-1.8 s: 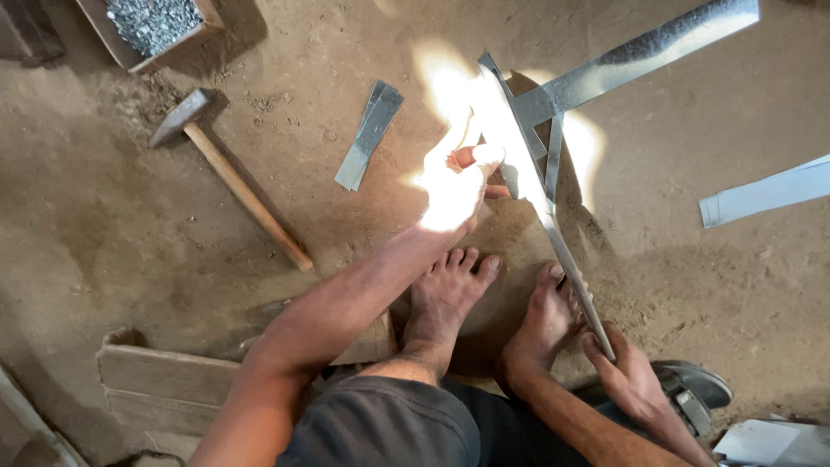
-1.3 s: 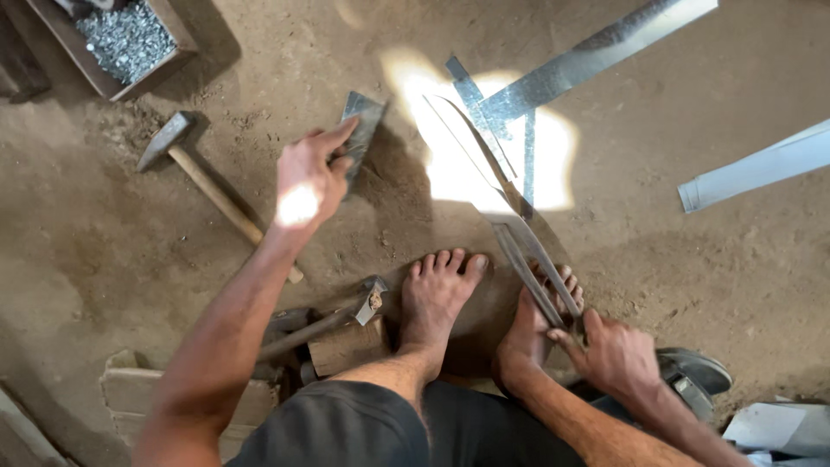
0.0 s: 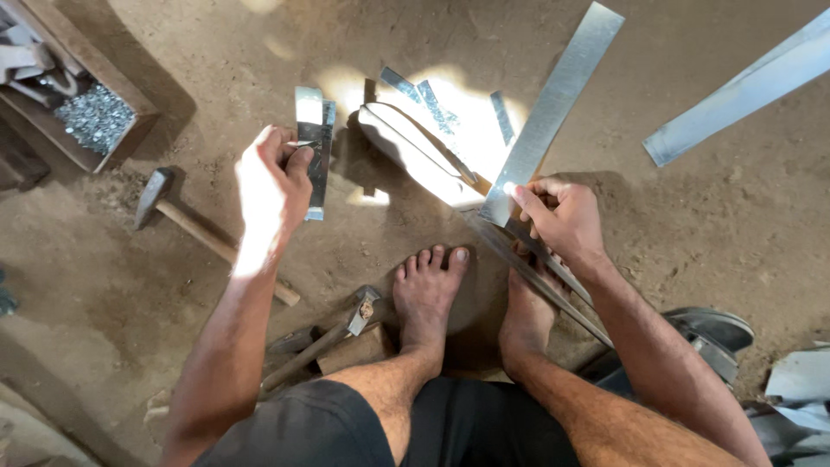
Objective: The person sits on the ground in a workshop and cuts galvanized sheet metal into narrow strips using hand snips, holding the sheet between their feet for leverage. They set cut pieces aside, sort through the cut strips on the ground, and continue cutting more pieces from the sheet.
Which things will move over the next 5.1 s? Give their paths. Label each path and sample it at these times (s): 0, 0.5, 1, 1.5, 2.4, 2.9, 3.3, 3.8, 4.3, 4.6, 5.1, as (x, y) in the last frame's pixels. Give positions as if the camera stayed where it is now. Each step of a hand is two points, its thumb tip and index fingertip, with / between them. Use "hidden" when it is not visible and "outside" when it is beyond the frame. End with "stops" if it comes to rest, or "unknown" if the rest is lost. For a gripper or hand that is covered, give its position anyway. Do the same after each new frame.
large metal hand shears: (475, 208) (475, 208) (475, 208) (475, 208) (473, 206) (501, 204) (503, 206) (498, 203) (506, 205) (499, 205) (494, 202)
short dark metal template: (310, 145) (438, 188) (529, 212) (535, 221) (476, 160) (337, 120) (378, 158) (351, 86) (399, 98) (395, 99) (421, 136)
galvanized metal strip: (552, 114) (541, 136) (550, 158) (564, 163) (523, 102) (380, 79) (428, 111) (458, 62) stops
left hand: (305, 153)/(300, 146) (427, 188)/(422, 183) (531, 211)/(529, 152) (529, 226)/(538, 179) (467, 172)/(487, 125) (338, 119)/(357, 76) (381, 154)/(395, 114) (350, 81)/(331, 56) (401, 101)/(357, 62) (398, 97)/(353, 55) (421, 128)/(396, 95)
right hand: (513, 183)/(519, 198) (515, 234)/(510, 226) (510, 286)/(546, 227) (510, 280)/(520, 247) (532, 281)/(567, 244) (575, 331)/(582, 314) (574, 319)/(582, 318) (579, 328)/(588, 305) (586, 335)/(582, 327) (578, 323)/(581, 306) (578, 328)/(583, 300)

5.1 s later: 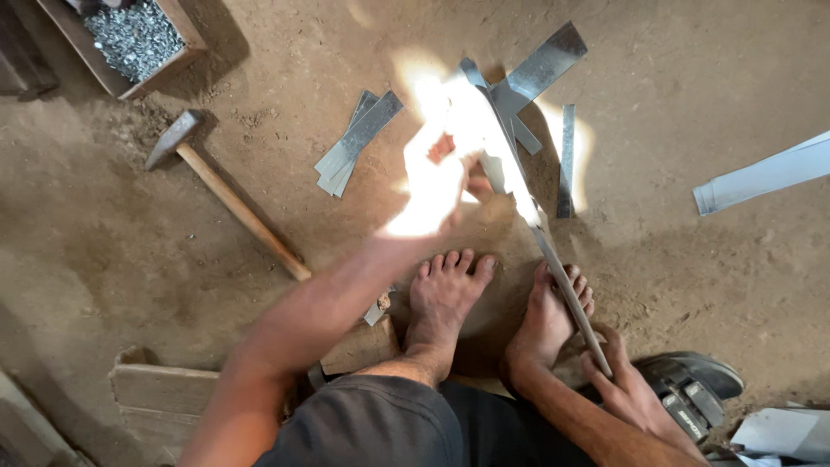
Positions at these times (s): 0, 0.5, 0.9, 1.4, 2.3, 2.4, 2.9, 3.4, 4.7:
short dark metal template: (480, 136) (481, 158) (342, 129) (342, 127) (332, 131) (331, 130) (333, 125) (332, 120) (625, 250)
long galvanized metal strip: (770, 176) (770, 176) (770, 176) outside (702, 142) (707, 139) (735, 116) (746, 116) (732, 193)
left hand: (485, 129)/(462, 88) (469, 164)/(464, 140) (333, 154)/(335, 115) (342, 147)/(339, 119) (327, 135)/(322, 128) (328, 136)/(325, 126) (336, 139)/(326, 127) (331, 133)/(323, 118) (615, 254)/(638, 208)
right hand: (582, 355)/(587, 328) (568, 343)/(581, 350) (695, 248)/(705, 268) (766, 195)/outside (596, 226)/(589, 229) (595, 226)/(588, 231) (587, 225)/(582, 227) (586, 225)/(583, 225) (570, 296)/(610, 265)

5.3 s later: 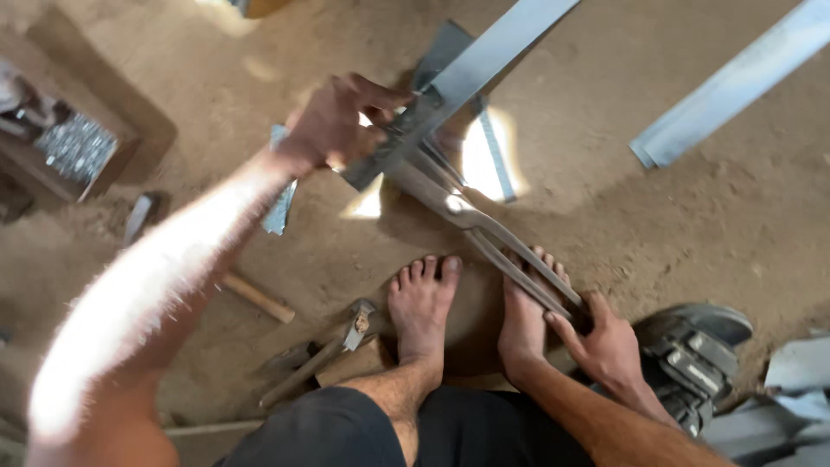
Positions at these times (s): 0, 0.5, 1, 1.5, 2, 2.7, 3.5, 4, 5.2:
large metal hand shears: (460, 211) (496, 217) (495, 211) (498, 209) (493, 210) (496, 214) (466, 215) stops
short dark metal template: (392, 140) (361, 172) (364, 177) (355, 100) (364, 105) (416, 166) (282, 174) (285, 168) (553, 177)
long galvanized metal strip: (499, 45) (461, 58) (485, 35) (485, 35) (485, 35) (485, 35) (485, 35) (509, 44) (621, 103)
left hand: (390, 131)/(424, 95) (350, 169)/(376, 130) (355, 179)/(379, 145) (354, 107)/(300, 61) (363, 104)/(313, 63) (414, 164)/(399, 132) (282, 201)/(263, 167) (287, 199)/(272, 172) (567, 169)/(562, 140)
right hand: (543, 313)/(574, 292) (583, 345)/(580, 326) (568, 318)/(585, 329) (575, 325)/(582, 316) (564, 313)/(573, 310) (575, 323)/(583, 298) (529, 220)/(534, 204) (469, 106)/(450, 94) (549, 200)/(554, 189)

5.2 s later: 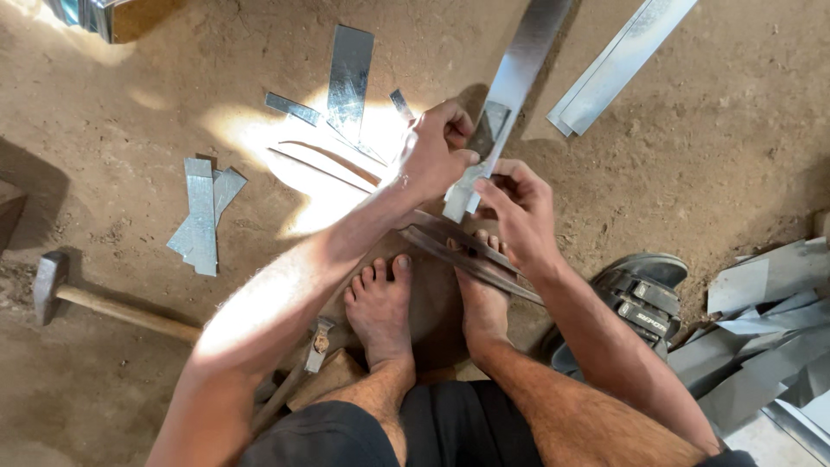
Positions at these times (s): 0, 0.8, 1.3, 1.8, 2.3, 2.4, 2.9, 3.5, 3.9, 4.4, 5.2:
large metal hand shears: (412, 218) (412, 218) (412, 218) (420, 215) (423, 209) (427, 207) (424, 203) (437, 198) (433, 198) (428, 201) (391, 213)
short dark metal template: (476, 158) (509, 175) (509, 174) (269, 160) (300, 203) (300, 202) (224, 132) (270, 125) (266, 129) (332, 172) (203, 201)
long galvanized metal strip: (516, 78) (544, 96) (545, 97) (338, 71) (367, 64) (372, 38) stops
left hand: (487, 148)/(477, 121) (508, 169)/(509, 114) (501, 177)/(517, 114) (259, 158)/(291, 116) (289, 198)/(305, 147) (288, 200)/(305, 148) (210, 135)/(178, 98) (267, 126)/(194, 90) (263, 127)/(185, 87) (325, 163)/(321, 147) (226, 222)/(183, 195)
right hand: (479, 181)/(482, 170) (482, 240)/(507, 191) (482, 244)/(507, 196) (527, 325)/(532, 326) (538, 320)/(533, 288) (540, 313)/(543, 301) (536, 300)/(542, 275) (536, 293)/(542, 277) (521, 284)/(544, 288) (527, 296)/(537, 287) (384, 105)/(327, 97)

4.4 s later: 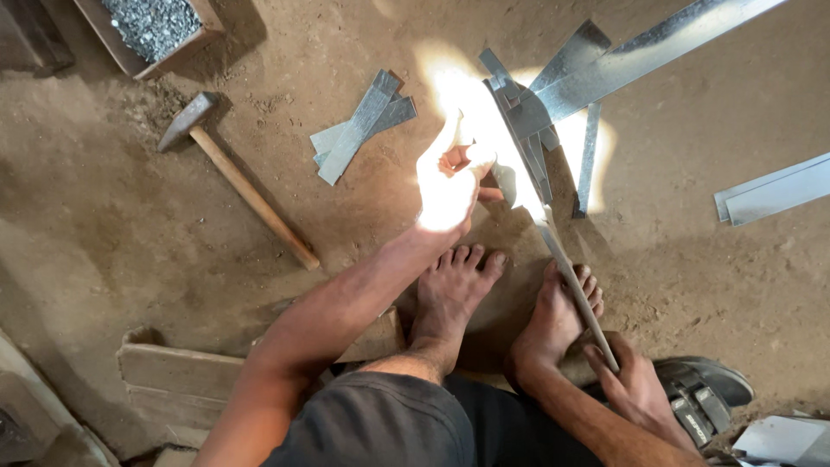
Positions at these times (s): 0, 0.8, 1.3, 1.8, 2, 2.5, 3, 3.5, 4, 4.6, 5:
short dark metal template: (493, 149) (366, 117) (365, 113) (595, 247) (607, 253) (614, 250) (562, 190) (418, 123) (435, 154) (431, 60) (464, 85)
long galvanized metal strip: (648, 57) (648, 57) (710, 131) (699, 186) (703, 194) (701, 198) (680, 140) (525, 75) (575, 86) (617, 57) (617, 57)
left hand: (497, 139)/(493, 122) (371, 146)/(356, 103) (355, 139)/(352, 108) (606, 242)/(619, 209) (619, 248)/(636, 203) (611, 250)/(630, 197) (570, 182)/(635, 141) (408, 122)/(443, 84) (429, 147)/(473, 110) (420, 64)/(375, 3) (458, 85)/(414, 25)
right hand: (586, 348)/(595, 345) (584, 113)/(541, 81) (628, 182)/(627, 169) (599, 287)/(616, 265) (575, 307)/(614, 266) (565, 303)/(600, 270) (568, 329)/(616, 297) (608, 366)/(598, 364) (596, 368)/(601, 365) (595, 363)/(605, 348) (598, 367)/(595, 349)

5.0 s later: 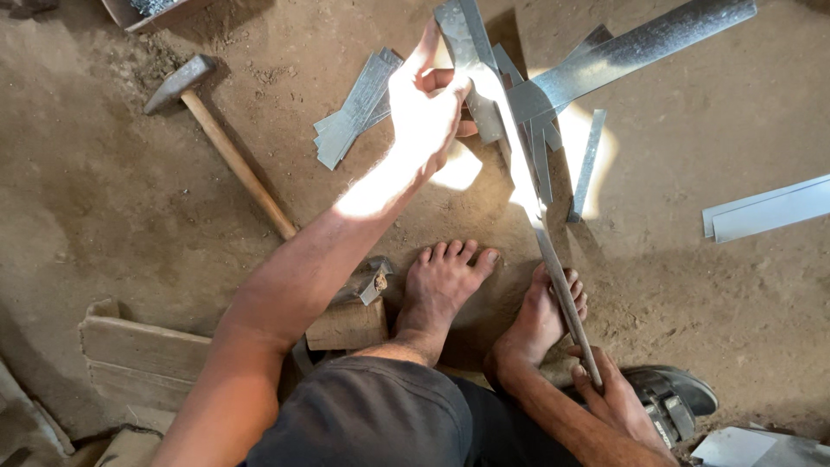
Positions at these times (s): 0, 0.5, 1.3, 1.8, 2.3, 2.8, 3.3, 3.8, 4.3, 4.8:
short dark metal template: (472, 75) (468, 76) (488, 147) (365, 98) (365, 100) (472, 114) (565, 151) (614, 173) (595, 238) (586, 243)
long galvanized metal strip: (635, 52) (635, 52) (635, 52) (635, 52) (635, 52) (765, 117) (789, 143) (720, 147) (688, 192) (674, 204)
left hand: (466, 75)/(428, 7) (468, 70)/outside (484, 141)/(459, 82) (355, 127)/(351, 78) (354, 130)/(353, 92) (467, 116)/(468, 102) (576, 149)/(580, 138) (642, 167)/(644, 150) (607, 234)/(610, 190) (582, 241)/(598, 191)
right hand: (575, 369)/(573, 351) (568, 354)/(578, 359) (563, 340)/(581, 349) (585, 214)/(582, 183) (579, 112)/(571, 92) (594, 159)/(587, 119) (605, 185)/(618, 174) (615, 199)/(665, 183) (598, 265)/(596, 251) (545, 297)/(578, 266)

